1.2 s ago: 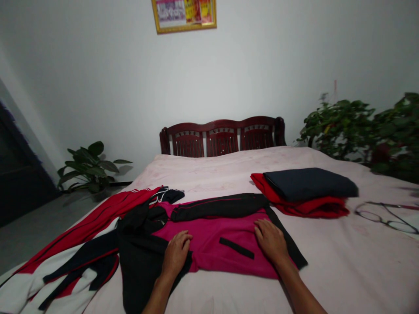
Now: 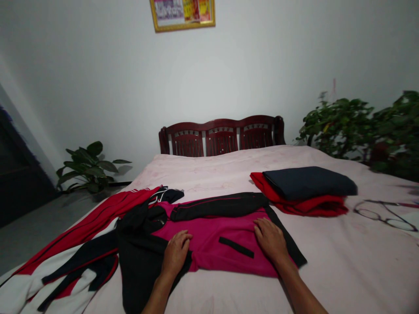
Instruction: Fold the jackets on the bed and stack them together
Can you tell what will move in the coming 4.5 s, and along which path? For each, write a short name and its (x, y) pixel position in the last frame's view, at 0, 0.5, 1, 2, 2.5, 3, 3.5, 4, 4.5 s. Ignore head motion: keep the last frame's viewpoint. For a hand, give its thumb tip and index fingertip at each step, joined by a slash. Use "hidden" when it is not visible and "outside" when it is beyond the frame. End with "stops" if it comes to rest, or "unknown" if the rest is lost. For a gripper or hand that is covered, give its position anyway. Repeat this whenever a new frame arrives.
magenta and black jacket: (211, 237) (211, 237) (211, 237) (211, 237) (211, 237) (209, 235) (210, 231) (210, 224) (210, 223)
left hand: (187, 239)/(192, 238) (187, 239)/(192, 237) (187, 239)/(192, 238) (188, 239)/(192, 237) (190, 256)/(194, 248) (174, 270)/(183, 260) (174, 261)/(182, 255) (186, 226)/(193, 219) (180, 244)/(186, 231)
right hand: (257, 226)/(254, 221) (256, 226)/(254, 221) (256, 226)/(254, 221) (257, 226)/(254, 222) (259, 236)/(255, 226) (282, 262)/(273, 251) (275, 235)/(274, 241) (249, 212)/(246, 208) (243, 224)/(241, 214)

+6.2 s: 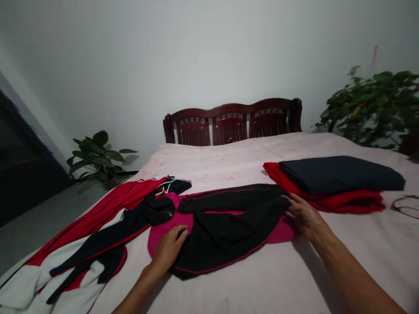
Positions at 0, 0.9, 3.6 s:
magenta and black jacket: (221, 225) (224, 223) (234, 228)
left hand: (187, 230)/(189, 227) (192, 214)/(192, 212) (192, 236)/(195, 228)

